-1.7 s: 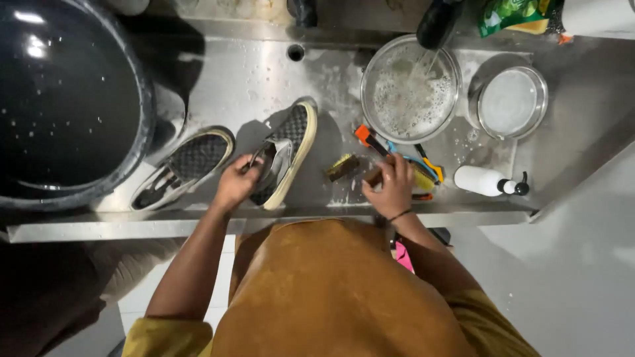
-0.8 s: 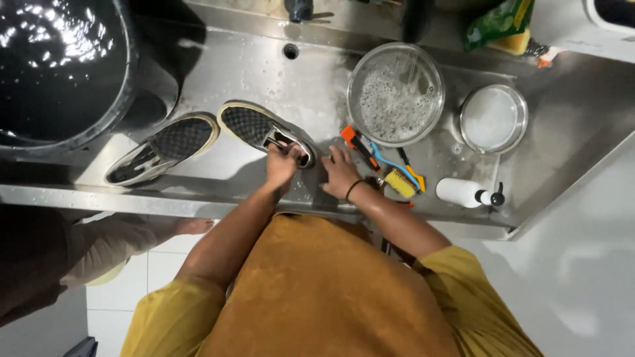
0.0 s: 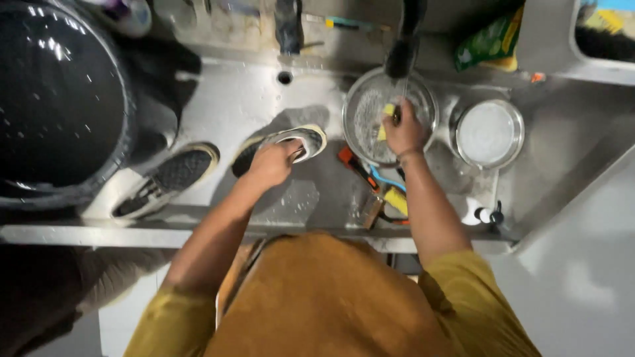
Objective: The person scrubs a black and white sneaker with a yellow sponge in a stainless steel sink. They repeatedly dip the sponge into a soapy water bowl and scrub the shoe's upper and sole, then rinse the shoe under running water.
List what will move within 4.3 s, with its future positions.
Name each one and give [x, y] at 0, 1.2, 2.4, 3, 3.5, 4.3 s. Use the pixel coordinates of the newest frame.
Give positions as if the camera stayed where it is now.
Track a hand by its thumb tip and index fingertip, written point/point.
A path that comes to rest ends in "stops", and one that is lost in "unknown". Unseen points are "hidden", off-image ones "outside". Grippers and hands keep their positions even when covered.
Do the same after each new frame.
black and white checkered sneaker: [283, 146] [250, 145] [257, 138] [261, 130] [255, 135] [262, 132]
yellow scrub brush with dark back: [391, 119] [271, 151] [395, 116] [290, 131] [292, 146] [315, 143]
left hand: [296, 154]/[301, 144] [241, 149]/[255, 147] [256, 136]/[252, 138] [264, 135]/[269, 140] [250, 140]/[250, 137] [253, 135]/[255, 133]
right hand: [385, 118]/[399, 99] [263, 160]/[266, 147] [391, 117]/[398, 111] [292, 138]/[295, 116] [292, 155]/[292, 134] [311, 151]/[309, 146]

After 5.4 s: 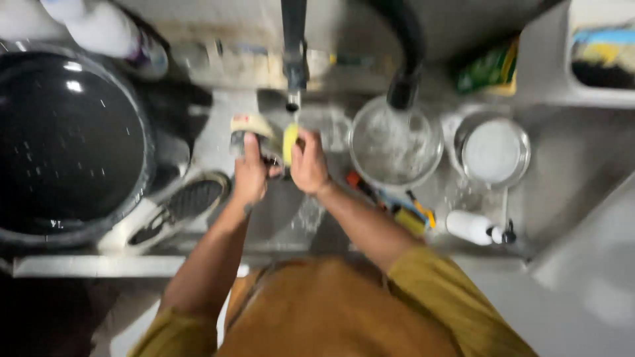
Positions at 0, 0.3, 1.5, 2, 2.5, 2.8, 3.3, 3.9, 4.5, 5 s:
black and white checkered sneaker: [256, 139] [262, 156] [269, 168] [277, 171] [276, 173] [273, 181] [274, 189] [287, 187] [286, 179] [286, 181]
yellow scrub brush with dark back: [293, 144] [282, 156] [300, 184] [304, 185] [306, 180] [398, 150] [309, 179] [311, 203] [316, 209] [341, 151]
left hand: [247, 141]/[263, 147] [249, 150]/[267, 166] [278, 176]/[290, 192] [293, 179]/[288, 180] [293, 181]/[296, 190] [258, 187]/[273, 194] [280, 187]/[298, 199] [282, 198]/[286, 197] [280, 191]/[284, 184] [294, 185]/[310, 188]
right hand: [295, 144]/[298, 130] [282, 156]/[280, 144] [297, 192]/[299, 175] [300, 195]/[307, 176] [304, 187]/[308, 169] [397, 146]/[413, 136] [307, 176]/[314, 161] [308, 211]/[310, 197] [317, 211]/[318, 198] [345, 144]/[353, 129]

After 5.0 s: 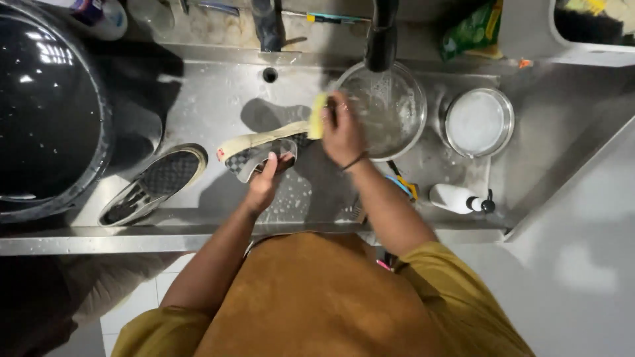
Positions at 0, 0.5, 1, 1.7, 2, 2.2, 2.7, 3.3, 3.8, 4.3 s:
black and white checkered sneaker: [264, 149] [271, 143] [264, 136] [260, 134] [269, 131] [265, 133] [268, 128] [273, 130] [274, 137] [275, 128]
yellow scrub brush with dark back: [321, 116] [304, 172] [378, 102] [284, 130] [323, 152] [376, 99] [271, 146] [275, 157] [347, 114] [289, 132]
left hand: [273, 153]/[290, 156] [266, 151]/[283, 159] [237, 138]/[264, 141] [254, 152]/[257, 151] [238, 142]/[252, 142] [235, 150]/[234, 152] [261, 141]/[260, 129] [265, 143]/[264, 138] [275, 146]/[271, 144] [279, 141]/[274, 138]
right hand: [324, 108]/[333, 91] [300, 175]/[307, 163] [377, 96]/[395, 85] [281, 132]/[288, 118] [325, 152]/[331, 142] [370, 104]/[380, 91] [271, 156]/[272, 140] [269, 168]/[272, 155] [355, 109]/[366, 101] [291, 126]/[295, 121]

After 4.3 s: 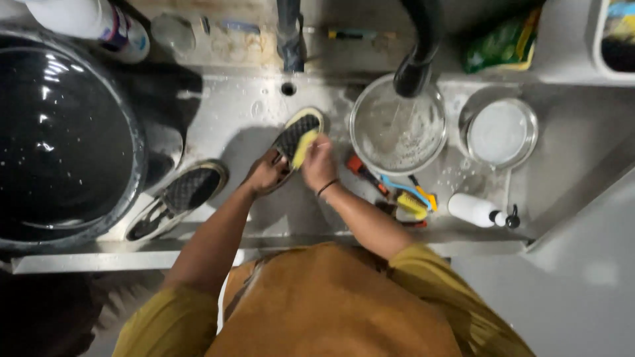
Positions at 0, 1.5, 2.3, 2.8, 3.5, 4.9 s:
black and white checkered sneaker: [292, 145] [300, 130] [291, 147] [291, 139] [295, 128] [279, 185]
yellow scrub brush with dark back: [306, 148] [311, 172] [372, 119] [312, 143] [314, 173] [359, 202]
left hand: [296, 158]/[290, 154] [298, 142]/[293, 143] [281, 156]/[279, 155] [292, 159]/[299, 155] [294, 150]/[299, 145] [283, 183]/[275, 179]
right hand: [307, 143]/[311, 137] [307, 170]/[313, 158] [370, 112]/[383, 104] [313, 137]/[320, 123] [310, 174]/[314, 162] [363, 195]/[365, 180]

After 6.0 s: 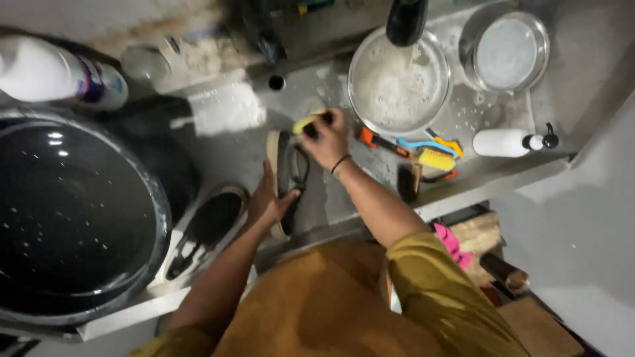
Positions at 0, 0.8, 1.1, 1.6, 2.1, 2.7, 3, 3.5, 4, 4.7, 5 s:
black and white checkered sneaker: [284, 181] [287, 180] [293, 186] [283, 187] [283, 182] [273, 177] [269, 187] [271, 184] [293, 164] stops
yellow scrub brush with dark back: [313, 124] [336, 117] [385, 84] [310, 146] [325, 147] [280, 188] [281, 190] [289, 176] [336, 124] [320, 136] [381, 83]
left hand: [298, 192]/[265, 159] [302, 188]/[268, 156] [295, 150]/[288, 126] [278, 168]/[268, 152] [282, 171]/[267, 166] [272, 211]/[262, 162] [266, 215]/[250, 171] [264, 208]/[246, 173] [284, 203]/[269, 163] [278, 200]/[260, 167] [282, 211]/[269, 167]
right hand: [301, 133]/[313, 118] [321, 135]/[331, 112] [368, 91]/[384, 68] [303, 150]/[310, 137] [315, 158]/[319, 142] [281, 195]/[282, 174] [271, 193]/[274, 177] [289, 172]/[299, 157] [331, 131]/[340, 121] [304, 150]/[316, 133] [362, 86]/[387, 74]

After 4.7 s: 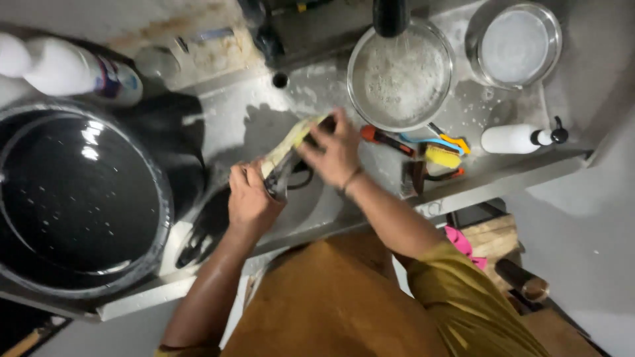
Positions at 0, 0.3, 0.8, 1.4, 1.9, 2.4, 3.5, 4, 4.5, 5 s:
yellow scrub brush with dark back: [316, 131] [378, 79] [317, 125] [305, 137] [390, 81] [291, 151] [391, 81] [305, 136] [309, 133] [386, 82]
left hand: [277, 193]/[259, 160] [280, 204]/[268, 161] [285, 199]/[266, 157] [283, 192]/[265, 154] [278, 195]/[262, 156] [286, 187]/[270, 151] [277, 193]/[267, 152] [277, 184]/[266, 150] [279, 181]/[265, 152] [274, 191]/[274, 160]
right hand: [301, 145]/[311, 128] [360, 82]/[384, 70] [303, 138]/[307, 120] [298, 152]/[298, 136] [372, 82]/[388, 68] [285, 170]/[281, 149] [369, 87]/[387, 69] [301, 152]/[300, 136] [302, 149]/[299, 131] [368, 89]/[382, 72]

